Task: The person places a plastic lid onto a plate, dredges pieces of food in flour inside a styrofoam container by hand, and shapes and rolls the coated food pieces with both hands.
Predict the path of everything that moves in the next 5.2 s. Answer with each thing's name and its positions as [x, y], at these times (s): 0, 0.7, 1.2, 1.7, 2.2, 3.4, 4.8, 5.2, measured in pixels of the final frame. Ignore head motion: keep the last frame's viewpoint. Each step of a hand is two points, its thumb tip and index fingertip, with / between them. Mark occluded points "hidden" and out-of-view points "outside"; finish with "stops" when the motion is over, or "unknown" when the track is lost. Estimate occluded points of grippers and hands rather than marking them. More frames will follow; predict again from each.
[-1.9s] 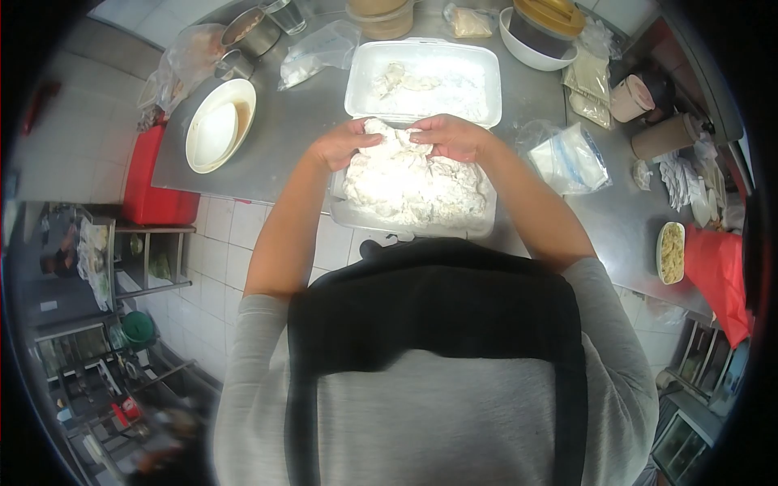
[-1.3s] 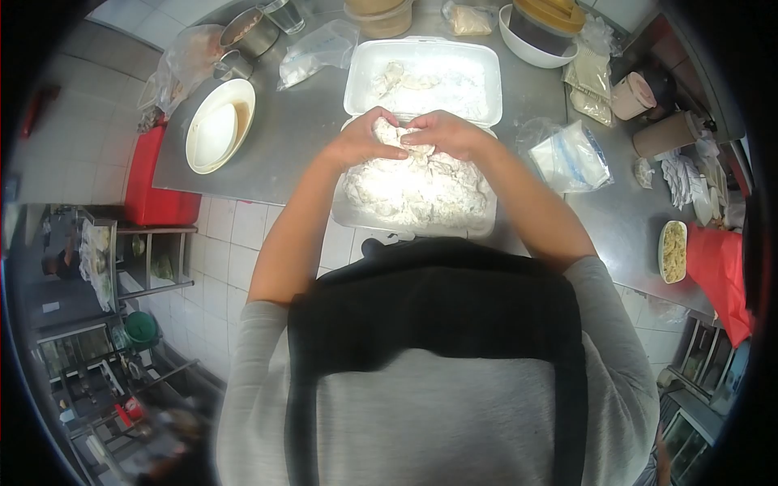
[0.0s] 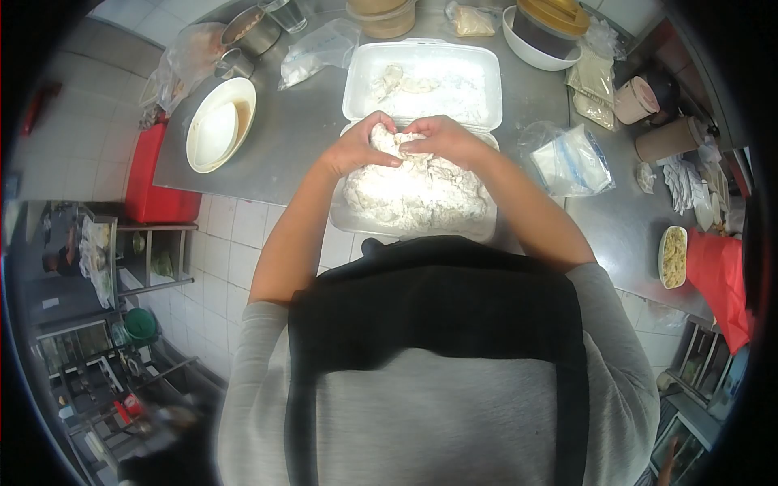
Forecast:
flour-coated food piece: [395, 142] [395, 143] [394, 141] [400, 140] [412, 146] [400, 145] hidden hidden
left hand: [399, 165]/[391, 133] [398, 166]/[391, 135] [393, 141]/[388, 134] [381, 135]/[377, 124] [383, 159]/[387, 142] [392, 162]/[401, 146] [407, 224]/[416, 201] [407, 238]/[415, 213]
right hand: [403, 149]/[400, 137] [403, 146]/[400, 136] [398, 156]/[403, 142] [432, 130]/[428, 126] [456, 171]/[438, 158] [424, 153]/[414, 148] [448, 212]/[428, 194] [453, 226]/[435, 209]

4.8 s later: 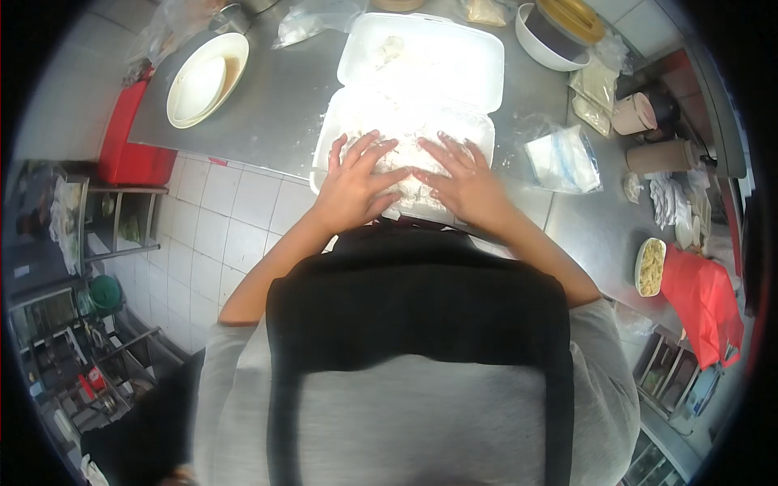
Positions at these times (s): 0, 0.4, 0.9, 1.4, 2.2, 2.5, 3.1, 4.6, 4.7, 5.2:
left hand: [394, 196]/[407, 172] [392, 211]/[404, 185] [380, 195]/[366, 158] [372, 181]/[346, 143] [359, 209]/[354, 185] [340, 196]/[327, 170] [343, 184]/[326, 156] [424, 209]/[431, 181] [430, 213]/[440, 182] [432, 215]/[436, 181]
right hand: [437, 189]/[420, 167] [441, 203]/[425, 184] [444, 201]/[430, 194] [405, 203]/[398, 196] [364, 173]/[348, 166] [372, 194]/[358, 189] [370, 195]/[358, 190] [479, 150]/[471, 126] [480, 141]/[471, 121] [461, 144]/[465, 136]

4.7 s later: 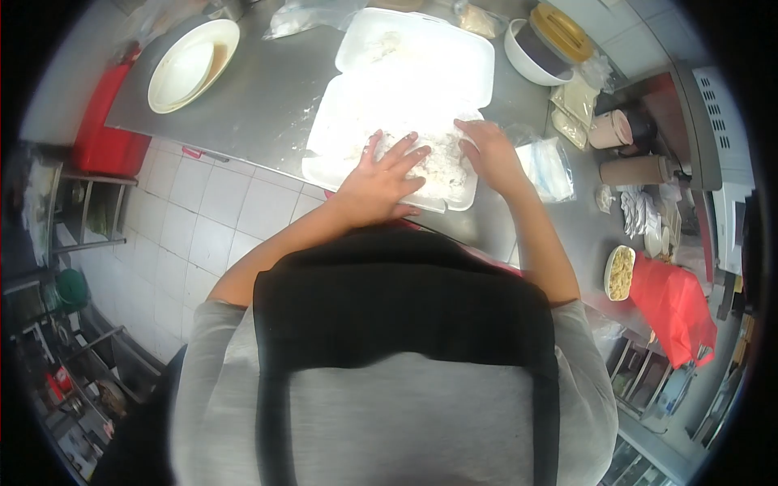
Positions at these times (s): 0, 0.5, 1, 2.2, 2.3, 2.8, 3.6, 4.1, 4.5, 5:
left hand: [411, 213]/[423, 183] [413, 215]/[419, 182] [411, 215]/[419, 182] [412, 216]/[418, 181] [414, 212]/[420, 176] [423, 175]/[422, 139] [419, 178]/[433, 178] [431, 184]/[432, 167] [437, 182]/[436, 163] [431, 178]/[431, 167]
right hand: [464, 146]/[457, 126] [444, 148]/[448, 140] [442, 148]/[439, 147] [445, 163]/[438, 136] [445, 171]/[439, 134] [445, 183]/[458, 120] [450, 173]/[462, 113] [455, 169]/[460, 120] [455, 165]/[459, 119] [452, 167]/[449, 123]

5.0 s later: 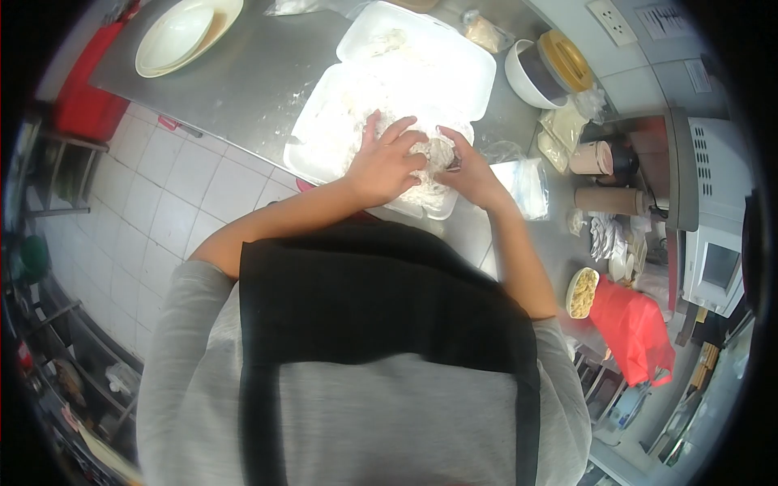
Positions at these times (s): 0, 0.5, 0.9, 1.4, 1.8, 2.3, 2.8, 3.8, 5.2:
flour-coated food piece: [438, 151] [436, 145] [436, 147] [436, 146] [435, 148] [441, 153] [437, 168] [438, 165] [427, 144]
left hand: [415, 183]/[416, 171] [417, 204]/[447, 182] [423, 210]/[451, 184] [421, 209]/[446, 187] [416, 211]/[441, 192] [433, 159]/[457, 141] [419, 173]/[439, 164] [407, 183]/[441, 168] [403, 155]/[418, 154]
right hand: [437, 175]/[440, 130] [436, 152]/[432, 131] [438, 158]/[429, 131] [443, 174]/[426, 128] [441, 166]/[429, 128] [457, 160]/[452, 133] [462, 201]/[450, 179] [453, 196]/[446, 176] [434, 161]/[442, 149]

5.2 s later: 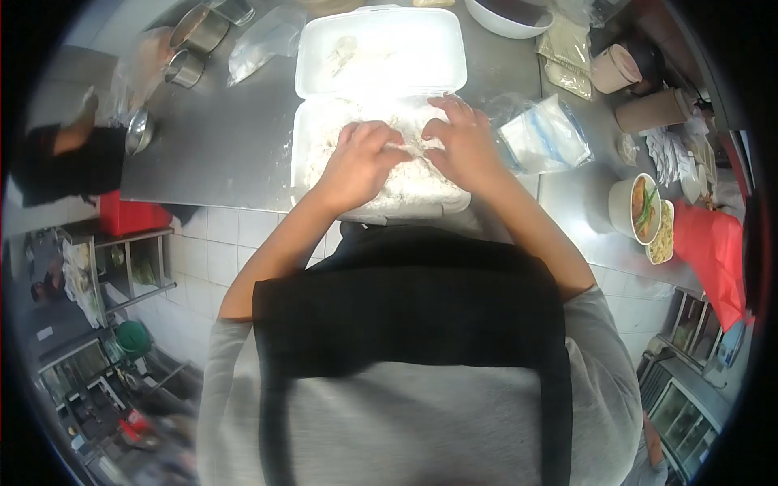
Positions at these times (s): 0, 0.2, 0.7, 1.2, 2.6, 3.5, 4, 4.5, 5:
flour-coated food piece: [412, 141] [414, 132] [418, 136] [416, 132] [408, 125] [392, 106] [390, 105] [402, 108] [408, 112]
left hand: [392, 164]/[405, 156] [402, 151]/[404, 139] [406, 153]/[411, 144] [404, 151]/[411, 142] [398, 149]/[410, 149] [367, 130]/[387, 128] [361, 129]/[382, 128] [388, 146]/[403, 142] [393, 144]/[406, 134]
right hand: [430, 153]/[431, 138] [427, 150]/[429, 133] [447, 156]/[426, 157] [452, 147]/[430, 156] [443, 152]/[430, 159] [439, 155]/[429, 159] [437, 150]/[429, 157] [435, 150]/[426, 154] [448, 130]/[422, 137]

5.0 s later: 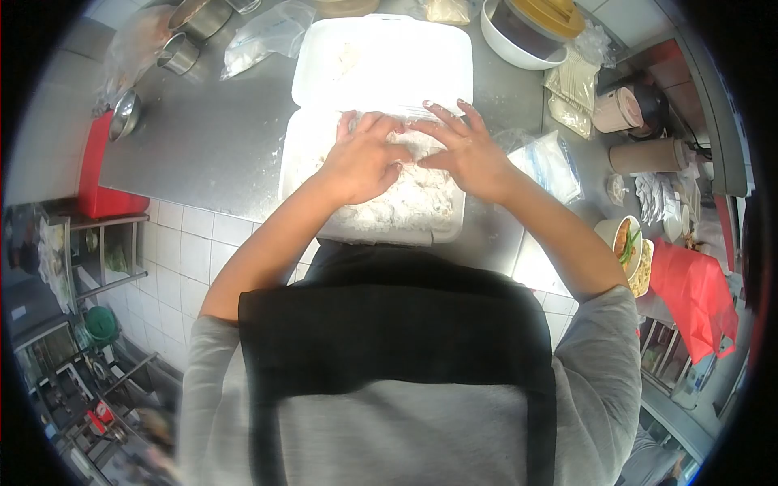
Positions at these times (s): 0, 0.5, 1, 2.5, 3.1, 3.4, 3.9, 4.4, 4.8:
left hand: [391, 168]/[405, 158] [392, 166]/[403, 157] [393, 168]/[406, 158] [404, 174]/[411, 170] [404, 173]/[410, 169] [399, 174]/[412, 170] [399, 173]/[408, 168] [395, 172]/[406, 167] [404, 176]/[410, 168]
right hand: [449, 160]/[421, 163] [423, 177]/[414, 159] [425, 175]/[419, 163] stops

